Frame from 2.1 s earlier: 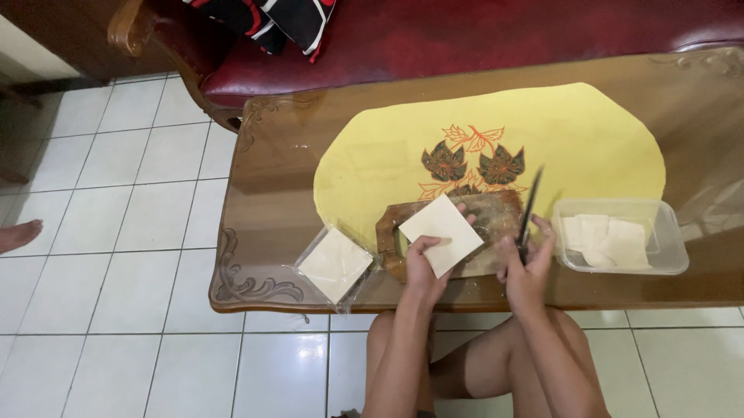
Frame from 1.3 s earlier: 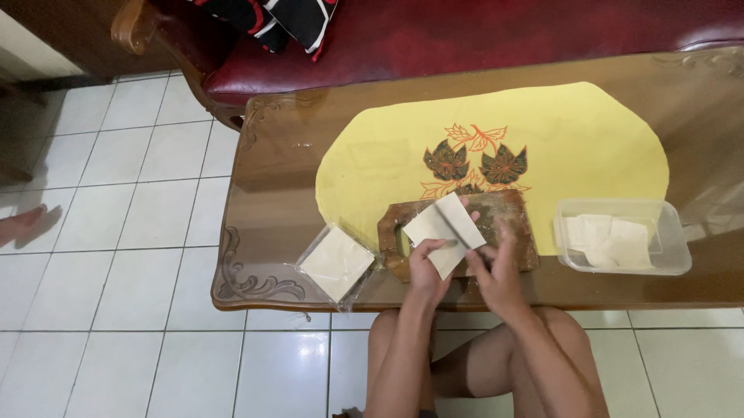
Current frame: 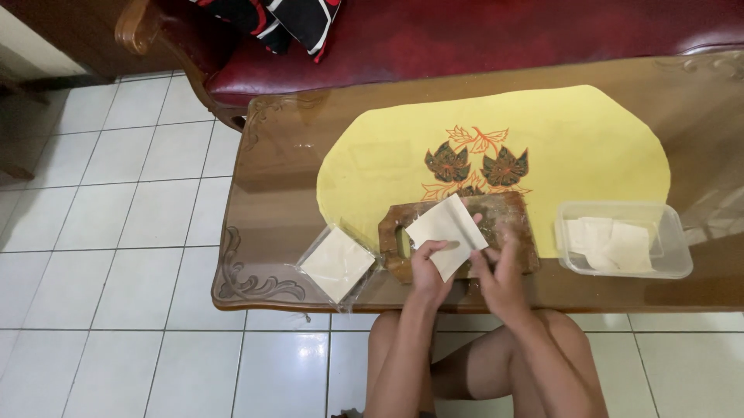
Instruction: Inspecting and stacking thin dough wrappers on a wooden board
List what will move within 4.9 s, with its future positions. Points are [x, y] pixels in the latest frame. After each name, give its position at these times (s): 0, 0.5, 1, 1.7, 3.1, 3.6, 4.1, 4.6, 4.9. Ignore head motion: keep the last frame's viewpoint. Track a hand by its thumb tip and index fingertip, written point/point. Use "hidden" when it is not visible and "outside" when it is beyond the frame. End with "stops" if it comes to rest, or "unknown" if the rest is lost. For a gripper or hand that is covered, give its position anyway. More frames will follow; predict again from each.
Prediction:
stack of square dough wrappers: [446, 236] [447, 236] [444, 238] [445, 237] [466, 230] [466, 246] [444, 232] stops
black kitchen knife: [473, 244] [453, 252] [475, 244] [467, 248] [520, 233] [532, 225] [452, 250] [474, 244] [457, 251]
left hand: [441, 242]/[448, 228] [441, 243]/[449, 230] [440, 242]/[448, 233] [440, 245]/[447, 233] [440, 232]/[431, 196] [460, 252]/[468, 244] [442, 242]/[448, 226] [442, 246]/[449, 226] [442, 241]/[452, 220]
right hand: [475, 250]/[495, 226] [462, 258]/[482, 222] [476, 251]/[498, 224] [467, 257]/[486, 227] [492, 243]/[522, 223] [499, 237]/[520, 218] [462, 266]/[482, 232] [481, 248]/[501, 216] [467, 260]/[489, 227]

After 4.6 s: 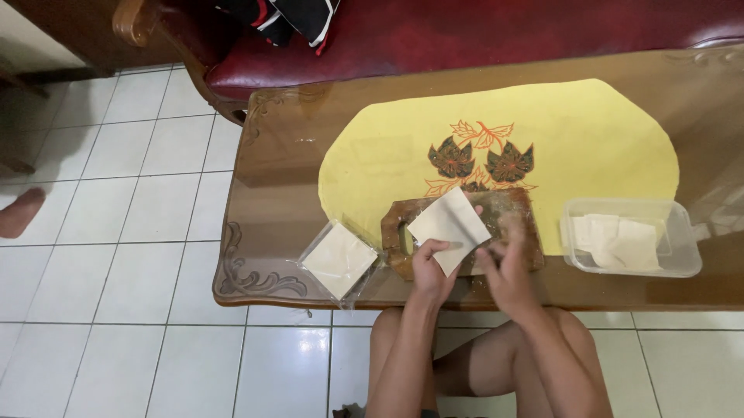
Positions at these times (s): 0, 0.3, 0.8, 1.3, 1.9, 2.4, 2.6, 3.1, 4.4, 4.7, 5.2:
black kitchen knife: [475, 243] [458, 250] [483, 241] [452, 253] [474, 245] [452, 254] [465, 249] [453, 253] [470, 250] [481, 240] [470, 250]
right hand: [483, 246]/[503, 215] [469, 259]/[491, 226] [485, 245]/[516, 211] [464, 265]/[484, 228] [479, 252]/[497, 224] [456, 266]/[471, 233] [472, 257]/[492, 224] [460, 262]/[475, 226] [471, 256]/[488, 224] [484, 249]/[503, 218] [471, 253]/[492, 219]

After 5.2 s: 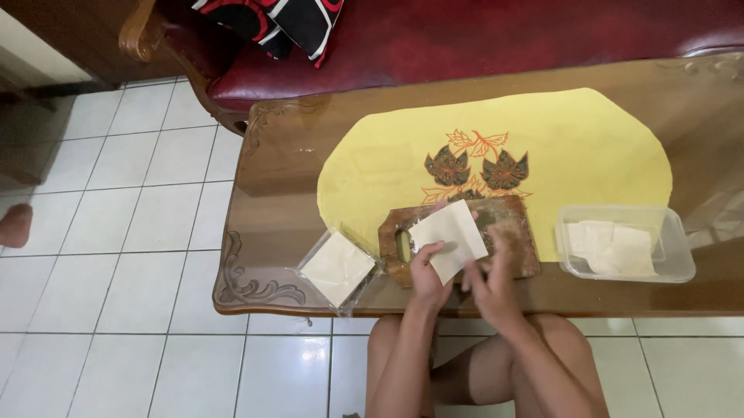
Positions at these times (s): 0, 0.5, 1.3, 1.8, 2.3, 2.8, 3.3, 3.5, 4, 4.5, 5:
stack of square dough wrappers: [449, 240] [449, 241] [443, 239] [483, 236] [476, 256] [442, 238] [448, 237] stops
black kitchen knife: [470, 253] [458, 254] [460, 257] [543, 235] [539, 229] [481, 248] [451, 258] [476, 245] stops
left hand: [440, 238]/[445, 221] [441, 247]/[447, 235] [432, 227]/[435, 206] [456, 242]/[459, 218] [462, 254]/[474, 251] [440, 243]/[446, 233] [444, 251]/[454, 243] [446, 249]/[455, 242] [439, 243]/[451, 235] stops
right hand: [470, 257]/[492, 223] [463, 259]/[490, 224] [463, 263]/[496, 225] [510, 237]/[552, 225] [504, 242]/[545, 221] [474, 254]/[497, 227] [458, 262]/[486, 223] [476, 247]/[518, 210] [482, 246]/[519, 214] stops

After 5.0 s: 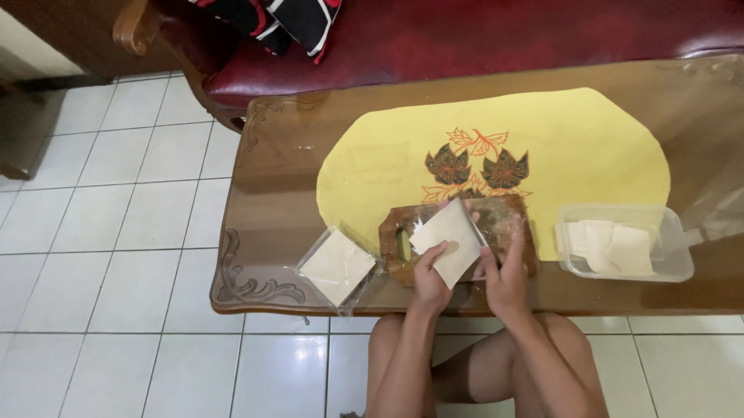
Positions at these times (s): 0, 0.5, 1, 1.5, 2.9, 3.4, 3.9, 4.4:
left hand: [440, 243]/[453, 236] [437, 224]/[453, 216] [438, 223]/[461, 204] [441, 226]/[451, 195] [442, 234]/[449, 199] [444, 235]/[451, 199] [447, 234]/[450, 201] [439, 217]/[462, 211]
right hand: [487, 248]/[520, 217] [484, 247]/[517, 213] [473, 254]/[500, 217] [500, 247]/[523, 220] [491, 245]/[517, 215] [480, 257]/[504, 224] [485, 253]/[510, 222] [471, 257]/[498, 222]

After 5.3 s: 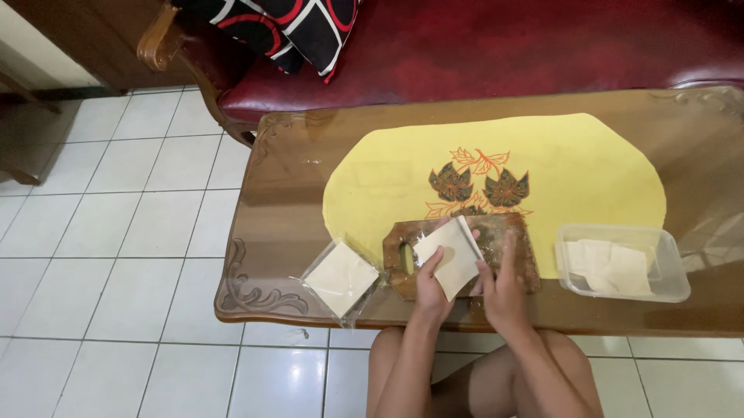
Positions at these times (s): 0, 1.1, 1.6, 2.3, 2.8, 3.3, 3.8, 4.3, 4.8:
stack of square dough wrappers: [449, 257] [450, 258] [453, 257] [466, 253] [484, 265] [463, 259] [449, 250] stops
black kitchen knife: [480, 259] [484, 258] [478, 266] [521, 257] [557, 248] [536, 262] [473, 259] [480, 258] [484, 256]
left hand: [441, 246]/[449, 221] [445, 244]/[466, 225] [441, 232]/[459, 222] [438, 246]/[439, 223] [460, 269]/[478, 245] [456, 251]/[464, 250] [445, 260]/[453, 246] [444, 251]/[453, 236] [443, 258]/[452, 247]
right hand: [483, 259]/[512, 232] [489, 259]/[516, 228] [476, 264]/[499, 229] [489, 262]/[521, 243] [512, 254]/[543, 235] [513, 260]/[548, 246] [479, 260]/[511, 235] [481, 262]/[507, 232] [487, 259]/[509, 230]

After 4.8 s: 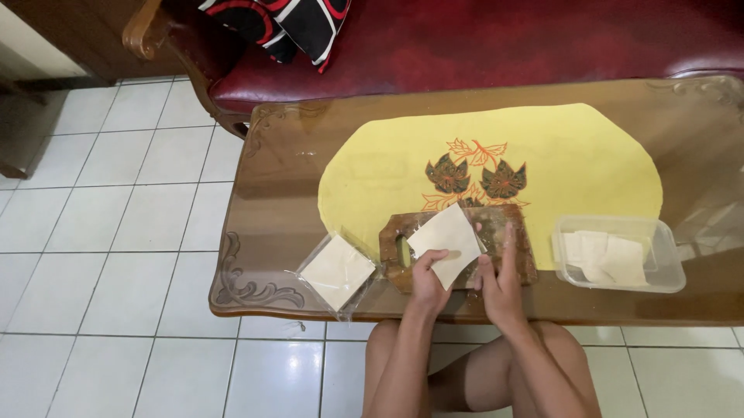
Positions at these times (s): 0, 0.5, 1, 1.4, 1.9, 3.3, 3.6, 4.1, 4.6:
stack of square dough wrappers: [445, 245] [444, 244] [436, 242] [449, 243] [468, 248] [445, 248] [445, 249] [440, 247] [439, 247]
black kitchen knife: [482, 251] [487, 249] [491, 245] [498, 257] [538, 245] [455, 267] [474, 263] [465, 262] [467, 258]
left hand: [442, 253]/[451, 242] [439, 249]/[447, 236] [431, 249]/[433, 234] [449, 256]/[440, 239] [449, 273]/[456, 243] [439, 254]/[450, 237] [446, 248]/[456, 227] [440, 249]/[446, 225] [435, 253]/[447, 215]
right hand: [486, 254]/[508, 225] [492, 253]/[514, 225] [498, 254]/[511, 230] [470, 269]/[494, 244] [504, 254]/[539, 234] [462, 271]/[482, 236] [476, 265]/[494, 232] [469, 266]/[486, 235] [474, 264]/[493, 233]

